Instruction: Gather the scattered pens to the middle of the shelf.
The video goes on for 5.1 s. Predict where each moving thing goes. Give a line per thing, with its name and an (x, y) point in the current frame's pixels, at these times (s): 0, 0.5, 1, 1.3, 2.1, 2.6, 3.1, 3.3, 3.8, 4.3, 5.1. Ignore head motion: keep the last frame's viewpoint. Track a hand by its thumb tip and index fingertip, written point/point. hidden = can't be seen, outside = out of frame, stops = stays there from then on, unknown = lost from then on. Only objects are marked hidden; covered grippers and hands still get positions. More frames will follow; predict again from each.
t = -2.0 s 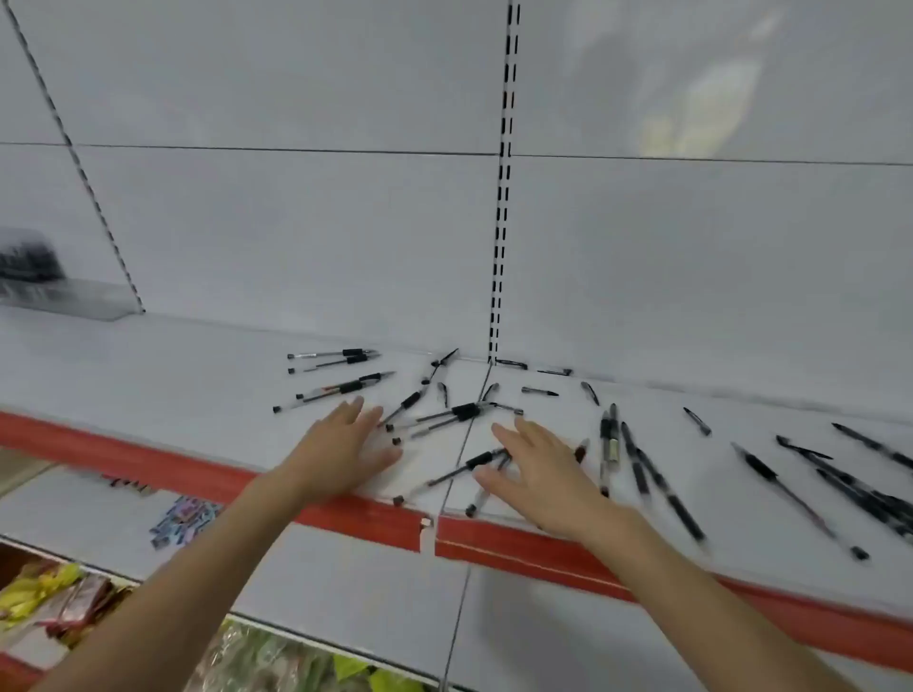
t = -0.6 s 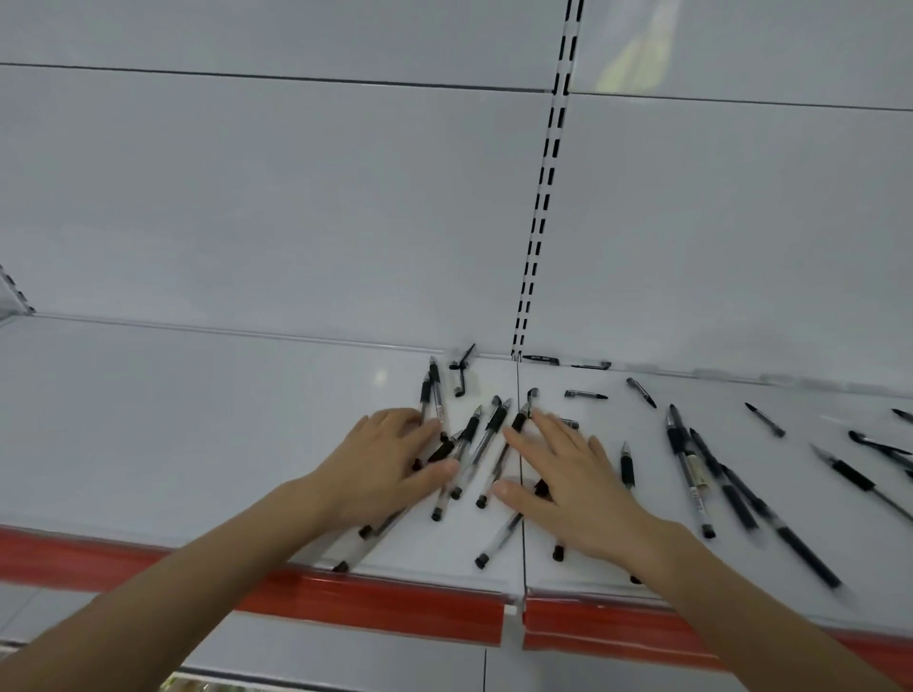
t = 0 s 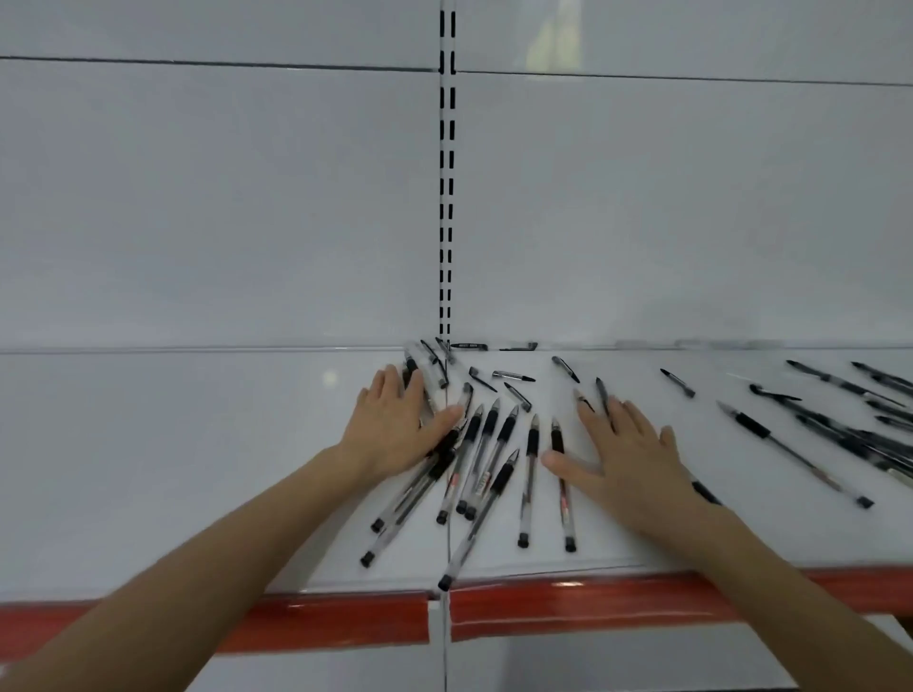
left hand: (463, 406)/(418, 369) (496, 487)/(480, 400) (579, 521)/(544, 415) (641, 481)/(591, 398) (696, 424)/(634, 377) (563, 360)/(503, 348) (633, 372)/(571, 357) (660, 370)/(599, 339) (697, 417)/(628, 369) (778, 425)/(668, 373) (866, 431)/(737, 367)
right hand: (544, 450)/(573, 392) (573, 478)/(599, 406) (630, 493)/(644, 425) (671, 459)/(686, 410) (708, 472)/(705, 407) (681, 468)/(670, 396) (696, 460)/(677, 390) (685, 458)/(681, 391) (757, 445)/(764, 398) (838, 446)/(812, 406) (838, 405)/(818, 390)

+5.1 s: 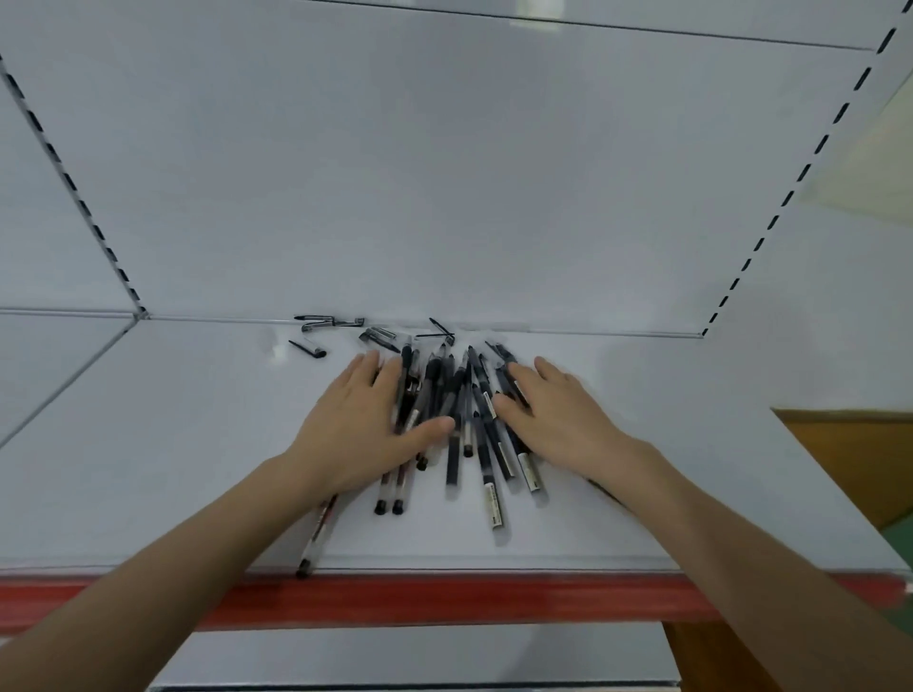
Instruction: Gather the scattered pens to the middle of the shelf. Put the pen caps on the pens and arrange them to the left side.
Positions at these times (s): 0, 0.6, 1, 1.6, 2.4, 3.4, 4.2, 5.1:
clear pen with black grip and red label: hidden (394, 499) (394, 499) (363, 503) (353, 506) (346, 499) (406, 482) (396, 472)
dark pen with barcode label: hidden (537, 483) (545, 470) (545, 470) (545, 470) (545, 470) (530, 458) (541, 460)
left hand: (457, 420)/(401, 346) (393, 348)/(379, 314) (393, 326)/(368, 324) (435, 348)/(419, 330) (345, 331)/(318, 322) (391, 392)/(389, 339) (452, 375)/(444, 354) (397, 439)/(381, 422)
right hand: (497, 392)/(508, 376) (483, 352)/(491, 343) (460, 330)/(475, 332) (475, 324)/(483, 320) (511, 314)/(516, 331) (487, 330)/(480, 317) (497, 364)/(492, 364) (465, 432)/(474, 397)

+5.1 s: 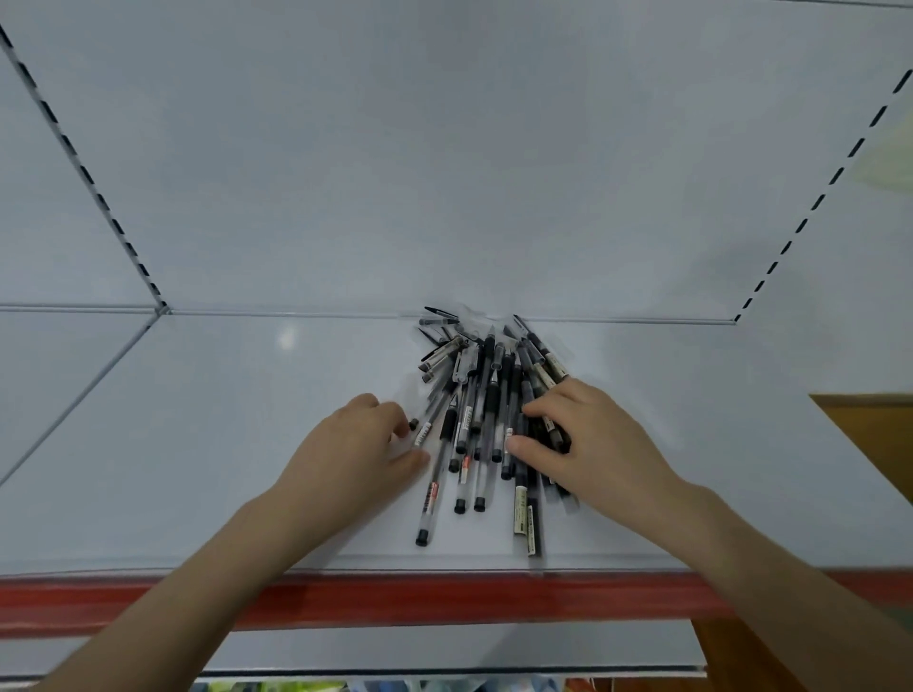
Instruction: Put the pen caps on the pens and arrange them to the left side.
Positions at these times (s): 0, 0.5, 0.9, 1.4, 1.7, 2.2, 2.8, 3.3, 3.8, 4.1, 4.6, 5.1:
clear pen with black grip and red label: (434, 404) (397, 393) (347, 362) (365, 266) (426, 203) (473, 209) (447, 263) (273, 368) (231, 410) stops
clear pen with black grip and red label: (438, 469) (438, 469) (438, 469) (438, 469) (438, 469) (438, 469) (438, 469) (438, 469) (438, 469) (431, 464) (349, 476) (345, 399)
clear pen cap with black clip: hidden hidden (481, 354) (509, 269) (577, 149) (565, 168) (511, 223) (329, 328) (278, 358) stops
clear pen cap with black clip: hidden hidden hidden hidden hidden hidden hidden hidden hidden hidden (407, 370) (448, 278)
left hand: (432, 436)/(412, 418) (358, 435)/(355, 442) (310, 405)/(329, 406) (326, 316)/(344, 317) (362, 260)/(386, 252) (399, 266)/(427, 259) (420, 281)/(439, 290) (249, 377)/(255, 388) (336, 420)/(325, 427) (458, 461)/(424, 454) (342, 464)/(334, 475) (340, 413)/(336, 417)
right hand: (502, 428)/(508, 391) (495, 368)/(501, 361) (453, 353)/(476, 356) (526, 258)/(507, 263) (610, 119)/(594, 99) (599, 135)/(577, 115) (528, 194)/(518, 176) (466, 333)/(457, 325) (425, 366)/(419, 361) (426, 369)/(424, 365) (407, 367)/(404, 362) (450, 264)/(446, 247)

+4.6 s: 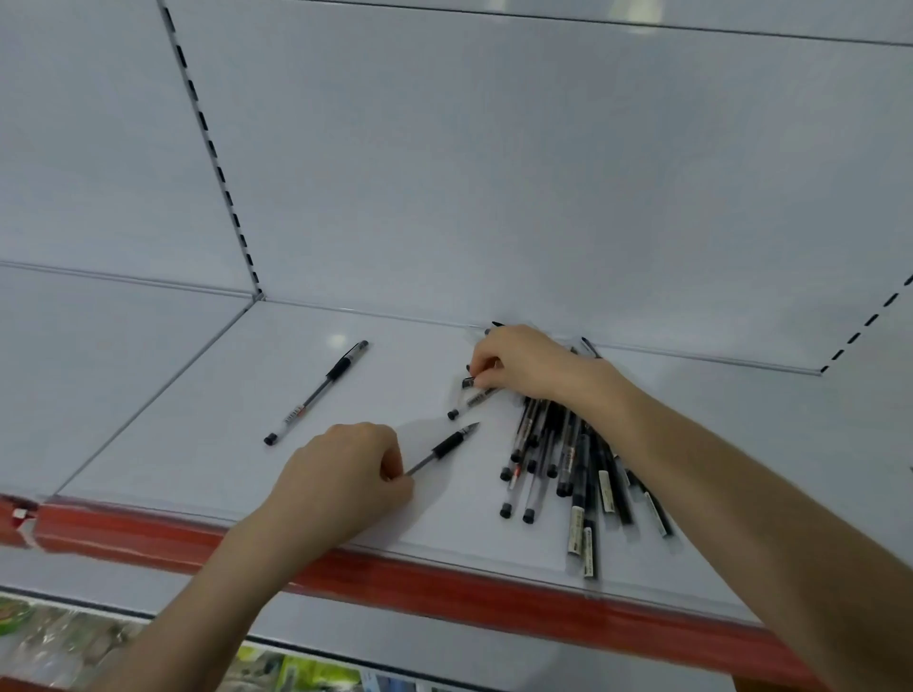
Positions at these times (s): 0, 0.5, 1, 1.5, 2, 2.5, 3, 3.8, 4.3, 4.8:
clear pen with black grip and red label: (414, 469) (423, 396) (518, 361) (512, 376) (362, 403) (353, 402) (343, 415) stops
clear pen with black grip and red label: (485, 392) (485, 392) (485, 392) (485, 392) (485, 392) (485, 392) (507, 379) (522, 363) (507, 359) (352, 399)
clear pen cap with black clip: (472, 378) (526, 294) (586, 295) (560, 325) (407, 374) (389, 369) stops
clear pen cap with black clip: hidden hidden hidden hidden hidden (489, 332) (642, 327) (591, 304) (569, 314) (394, 367)
left hand: (408, 457)/(400, 466) (414, 408)/(411, 411) (499, 382)/(511, 375) (509, 382)/(519, 389) (348, 402)/(345, 409) (380, 395)/(377, 389) (493, 366)/(491, 380) (513, 368)/(526, 364) (509, 360)/(524, 358) (351, 389)/(352, 391)
right hand: (473, 375)/(469, 370) (530, 282)/(527, 265) (594, 289)/(591, 265) (574, 305)/(564, 302) (524, 349)/(516, 348) (490, 336)/(489, 331) (631, 323)/(643, 301) (587, 294)/(593, 270) (570, 298)/(570, 281) (525, 374)/(517, 373)

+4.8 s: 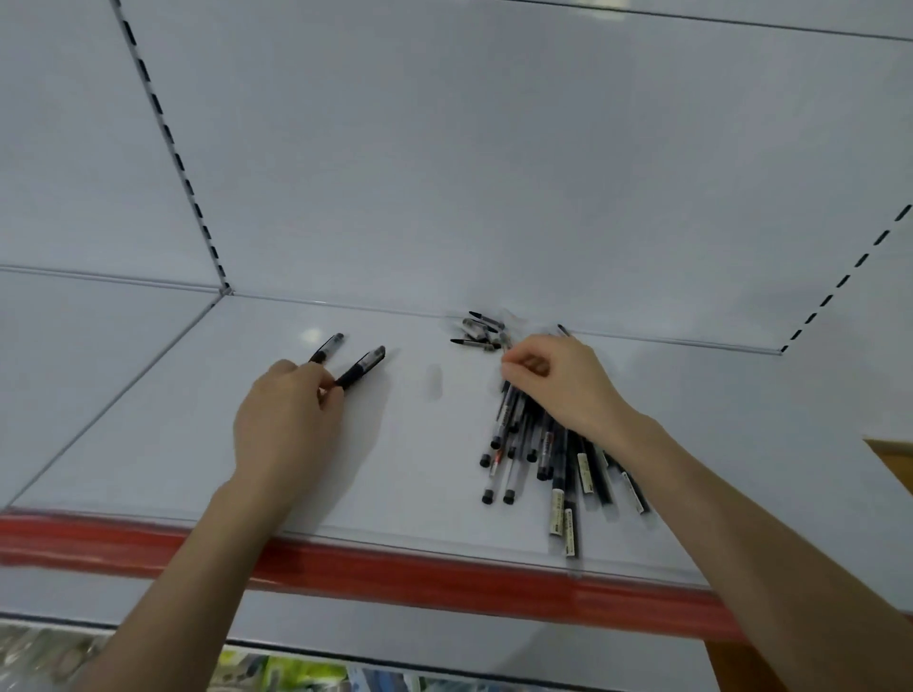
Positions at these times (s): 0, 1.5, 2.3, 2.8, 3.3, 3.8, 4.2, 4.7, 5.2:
clear pen with black grip and red label: (328, 392) (330, 440) stops
dark pen with barcode label: hidden hidden (603, 341) (580, 252) (602, 237) (584, 263) (456, 346) (356, 427) (374, 423)
clear pen cap with black clip: (371, 358) (386, 390) stops
translucent pen cap: hidden (656, 387) (651, 324) (627, 267) (629, 247) (600, 261) (499, 321) hidden hidden
left hand: (327, 383)/(328, 385) (581, 450)/(537, 443) (553, 354)/(561, 360) (530, 309)/(545, 312) (549, 302)/(568, 301) (542, 312)/(561, 319) (446, 351)/(448, 360) (436, 406)/(428, 391) (486, 395)/(471, 405)
right hand: (503, 361)/(494, 361) (643, 396)/(654, 392) (665, 322)/(651, 317) (644, 265)/(623, 256) (643, 233)/(633, 219) (616, 243)/(602, 220) (575, 325)/(567, 304) (608, 387)/(604, 383) (586, 339)/(579, 342)

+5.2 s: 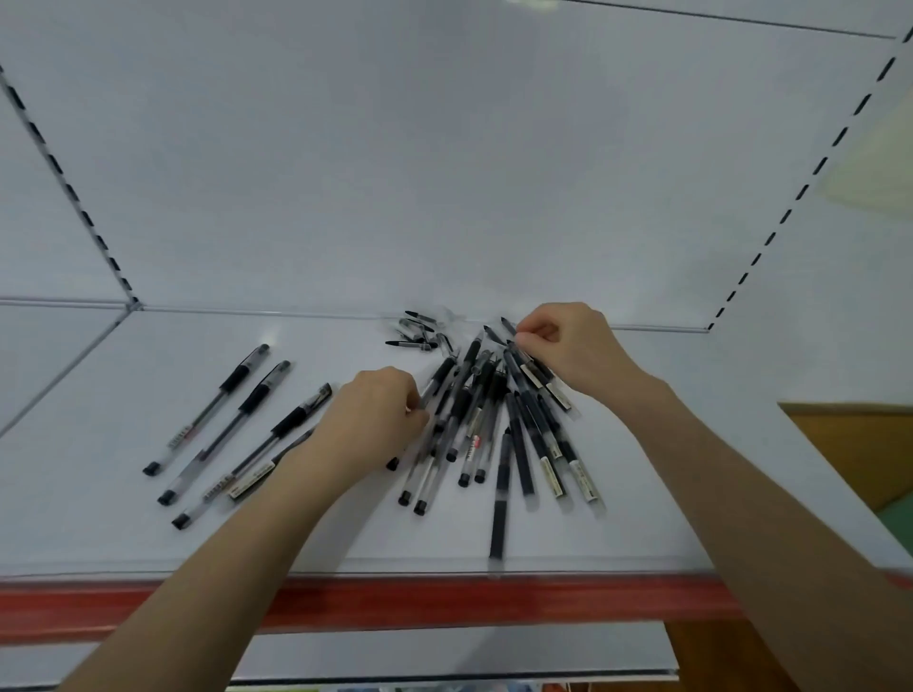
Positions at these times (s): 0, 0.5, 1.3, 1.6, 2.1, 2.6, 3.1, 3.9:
clear pen with black grip: (425, 397) (310, 391) (403, 329) (416, 328) (421, 336) (391, 361) (240, 423) (230, 422)
clear pen with black grip: hidden (408, 412) (408, 412) (408, 412) (408, 412) (408, 412) (408, 412) (302, 426)
clear pen cap with black clip: (407, 342) (397, 342) (497, 268) (512, 271) (490, 288) (452, 318) (289, 369) (284, 368)
left hand: (422, 397)/(408, 409) (306, 399)/(313, 412) (401, 359)/(415, 361) (408, 358)/(423, 364) (415, 356)/(431, 363) (381, 369)/(389, 381) (318, 423)/(307, 414) (289, 430)/(286, 430)
right hand: (519, 332)/(514, 335) (405, 347)/(405, 347) (512, 263)/(496, 234) (527, 256)/(513, 241) (497, 262)/(485, 245) (470, 301)/(454, 283) (458, 319)/(452, 322) (417, 325)/(412, 326)

